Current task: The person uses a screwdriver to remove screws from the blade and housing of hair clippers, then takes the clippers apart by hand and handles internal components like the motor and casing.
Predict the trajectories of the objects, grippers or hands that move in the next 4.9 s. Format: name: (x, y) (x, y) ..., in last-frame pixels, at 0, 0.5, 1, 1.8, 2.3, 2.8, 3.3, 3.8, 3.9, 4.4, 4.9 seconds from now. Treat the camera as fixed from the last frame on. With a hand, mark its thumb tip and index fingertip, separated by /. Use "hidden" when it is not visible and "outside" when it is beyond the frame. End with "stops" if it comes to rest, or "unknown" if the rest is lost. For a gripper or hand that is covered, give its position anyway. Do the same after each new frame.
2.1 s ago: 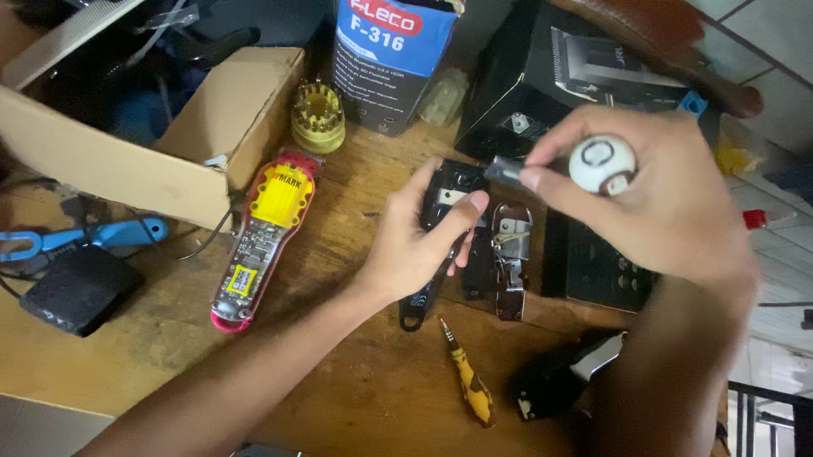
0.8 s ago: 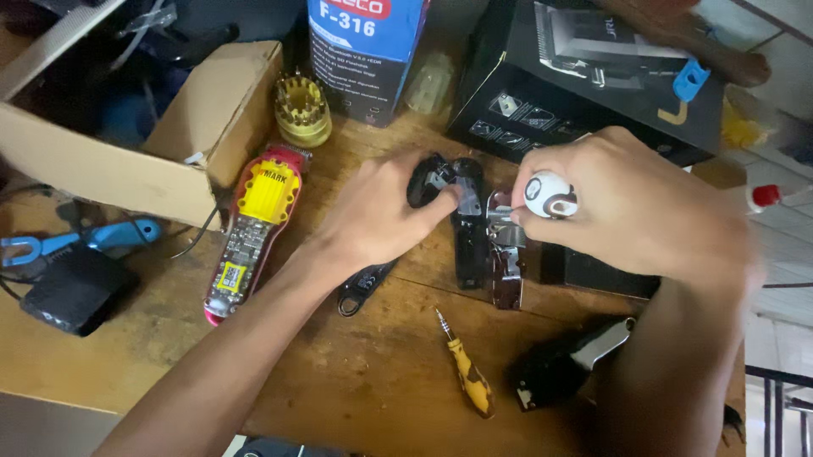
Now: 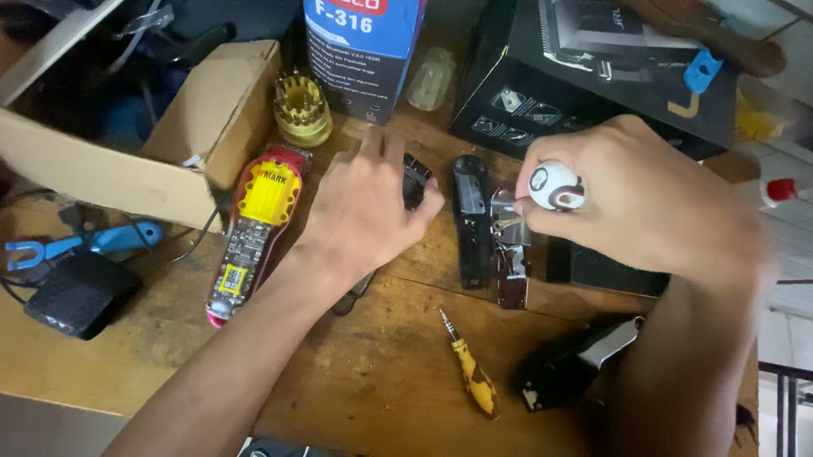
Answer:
black hair clipper body: (396, 218) (413, 187) stops
stars-and-stripes screwdriver: (556, 188) (592, 166) (576, 189) (528, 186) (580, 161) (577, 170) (564, 178) (590, 154) (609, 133) (510, 224) (497, 237)
slotted metal clipper blade: (507, 206) (514, 175) (471, 117) (453, 119) (485, 140) (484, 167) (479, 171) (486, 170) (478, 154) (450, 129) (465, 136)
small white plastic blade guide: hidden hidden (485, 100) (449, 109) (484, 133) (481, 153) (472, 158) (482, 153) (496, 127) (484, 242) (482, 248)
left hand: (432, 186)/(389, 147) (439, 191)/(390, 149) (459, 156)/(475, 102) (434, 125)/(459, 97) (472, 150)/(474, 121) (467, 163)/(482, 141) (467, 157)/(481, 144) (466, 161)/(478, 145) (458, 154)/(465, 136) (423, 130)/(423, 105) (439, 133)/(441, 117)
right hand: (523, 222)/(527, 198) (539, 192)/(545, 171) (503, 132)/(524, 115) (473, 147)/(483, 126) (494, 156)/(510, 107) (495, 169)/(507, 140) (488, 169)/(501, 139) (503, 159)/(511, 139) (520, 139)/(527, 117) (484, 249)/(491, 232) (493, 269)/(501, 260)

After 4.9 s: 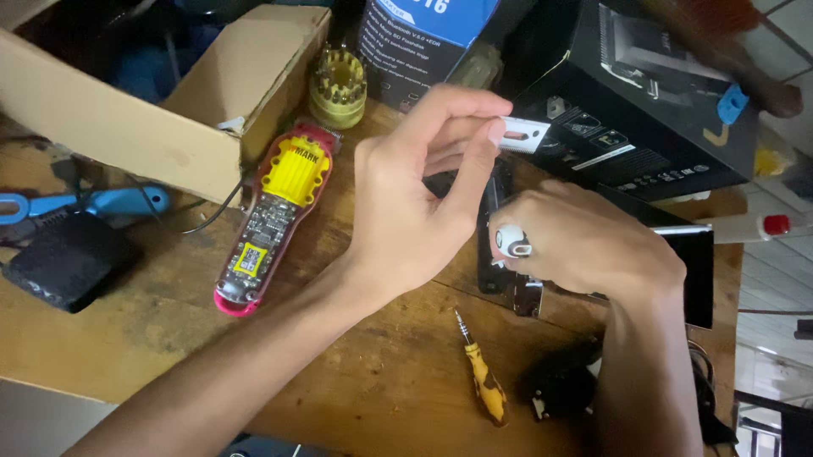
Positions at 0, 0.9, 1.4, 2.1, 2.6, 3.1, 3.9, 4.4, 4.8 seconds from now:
black hair clipper body: (441, 185) (441, 185) hidden hidden hidden hidden (463, 182) stops
stars-and-stripes screwdriver: (514, 242) (564, 216) (624, 185) (538, 183) (518, 200) (504, 191) (562, 163) (567, 168) (547, 180)
slotted metal clipper blade: (521, 135) (516, 145) (533, 187) hidden hidden hidden hidden hidden hidden
small silver metal bracket: hidden hidden hidden hidden hidden hidden hidden (509, 144) (497, 155)
left hand: (496, 129)/(498, 113) (490, 137)/(498, 115) (504, 177)/(522, 158) (509, 157)/(508, 116) (496, 148)/(501, 125) (478, 141)/(473, 95) (459, 216)/(420, 149) (482, 202)/(440, 143) (487, 199)/(445, 142)
right hand: (508, 274)/(517, 266) (537, 255)/(539, 246) (547, 205)/(554, 180) (510, 193)/(526, 180) (499, 213)/(537, 201) (474, 195)/(466, 152) (510, 167)/(522, 135) (505, 176)/(520, 142) (496, 176)/(514, 155)

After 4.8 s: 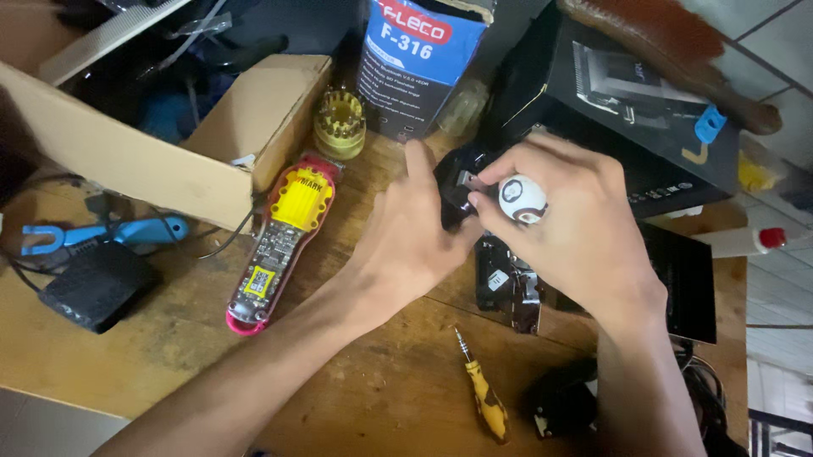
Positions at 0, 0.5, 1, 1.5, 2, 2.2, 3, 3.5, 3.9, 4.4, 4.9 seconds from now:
black hair clipper body: (452, 201) (449, 192) (448, 186) (447, 187) (452, 200) (459, 205) (451, 196) (451, 198) (449, 201) (445, 221) (486, 257)
stars-and-stripes screwdriver: (522, 201) (513, 201) (528, 226) (507, 231) (580, 160) (559, 175) (542, 232) (519, 239) (566, 208) outside outside
small silver metal bracket: (470, 180) (472, 190) (501, 232) (495, 244) (490, 257) stops
left hand: (472, 219)/(430, 168) (461, 212)/(427, 159) (465, 204)/(421, 161) (464, 204)/(424, 163) (469, 216)/(428, 165) (476, 230)/(436, 169) (468, 215)/(429, 161) (463, 218)/(430, 168) (465, 223)/(430, 170) (485, 230)/(444, 186) (514, 299)/(519, 251)
right hand: (475, 199)/(490, 179) (477, 200)/(492, 187) (508, 246)/(509, 221) (492, 258)/(505, 235) (530, 164)/(531, 151) (503, 181)/(510, 165) (513, 249)/(515, 236) (499, 258)/(516, 251) (527, 232)/(540, 222) (736, 126)/(735, 150) outside

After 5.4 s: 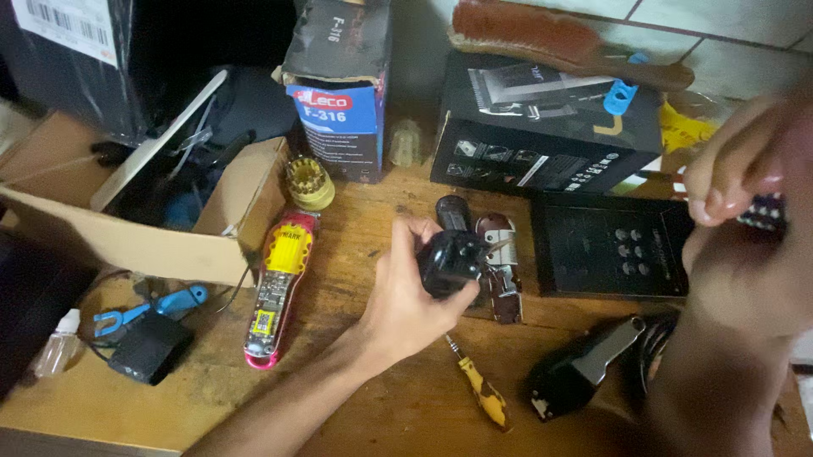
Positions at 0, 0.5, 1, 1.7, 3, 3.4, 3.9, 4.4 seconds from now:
black hair clipper body: (447, 264) (442, 271) (414, 271) (459, 283) (609, 362) outside outside (611, 445)
stars-and-stripes screwdriver: (750, 207) (645, 195) (597, 202) (589, 217) (670, 402) outside outside outside
left hand: (469, 277)/(429, 238) (469, 279)/(423, 243) (449, 260)/(413, 230) (463, 265)/(476, 261) (491, 327)/(589, 318) (550, 439)/(592, 345) (554, 434)/(564, 360) (573, 397)/(591, 354)
right hand: (723, 170)/(729, 183) (554, 154)/(553, 155) (510, 183)/(528, 175) (523, 201)/(551, 204) (610, 393)/(625, 344) outside/(654, 424) outside/(600, 422) outside/(603, 416)

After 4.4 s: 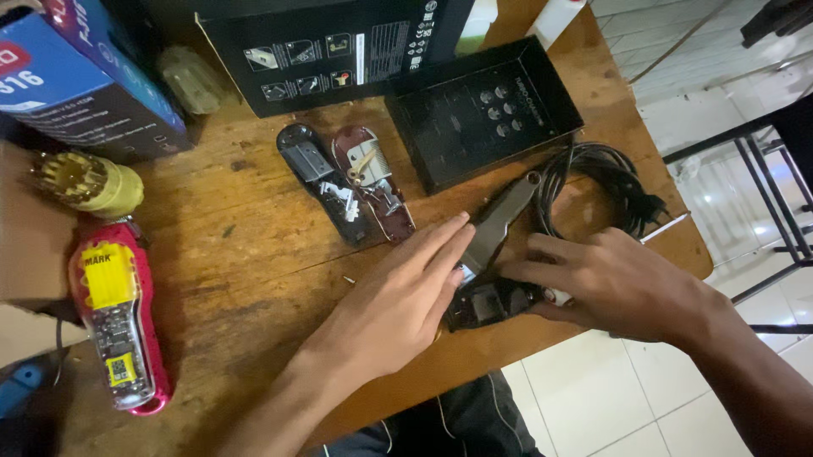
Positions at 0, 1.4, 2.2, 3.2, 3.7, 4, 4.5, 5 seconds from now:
black hair clipper body: (508, 301) (500, 250) (523, 296) (516, 293) stops
stars-and-stripes screwdriver: (565, 292) (532, 203) (581, 302) (338, 374) (321, 359) (311, 314) stops
tiny metal nut: hidden (350, 281) (346, 270) (157, 231) (268, 257) (300, 271) hidden hidden
left hand: (460, 277)/(468, 224) (305, 212)/(405, 217) (283, 206)/(389, 215) outside/(107, 111) (150, 217)/(291, 172) (195, 228)/(344, 187) (288, 248)/(427, 224) (441, 301)/(450, 273)
right hand: (536, 312)/(503, 272) (524, 269)/(506, 258) (555, 317)/(531, 269) outside outside/(322, 433) (344, 441)/(333, 409) (383, 301)/(379, 283) (548, 273)/(555, 265)

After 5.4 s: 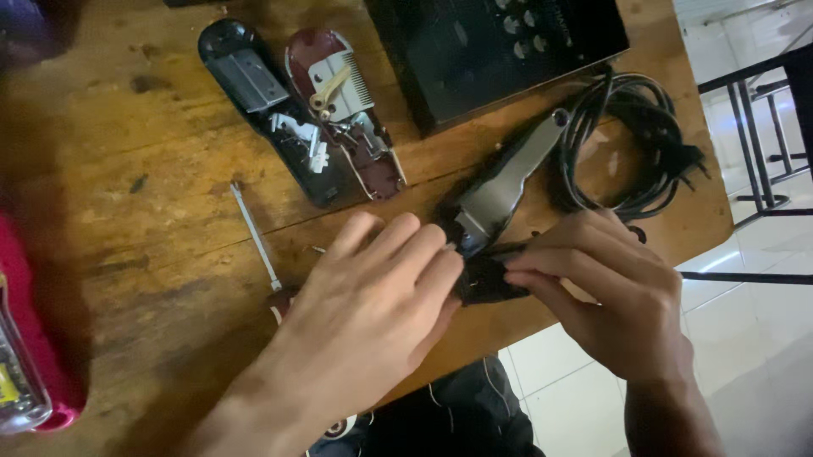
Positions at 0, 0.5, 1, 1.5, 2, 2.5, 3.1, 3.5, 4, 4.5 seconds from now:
black hair clipper body: (502, 275) (492, 275) (485, 276) (484, 272) (512, 270) (521, 273) (553, 262) stops
left hand: (447, 298)/(440, 270) (447, 293)/(434, 244) (443, 288)/(438, 245) (447, 281)/(440, 235) (448, 280)/(441, 237) (467, 284)/(466, 199) (482, 298)/(484, 214) (451, 306)/(525, 286) (453, 317)/(513, 295) (456, 315)/(514, 292)
right hand: (509, 274)/(525, 262) (503, 279)/(508, 261) (500, 283)/(492, 271) (504, 286)/(493, 268) (519, 291)/(530, 245) (530, 302)/(514, 241) (548, 223)/(539, 157) (539, 186)/(505, 149) (554, 173)/(531, 137) (546, 198)/(539, 139)

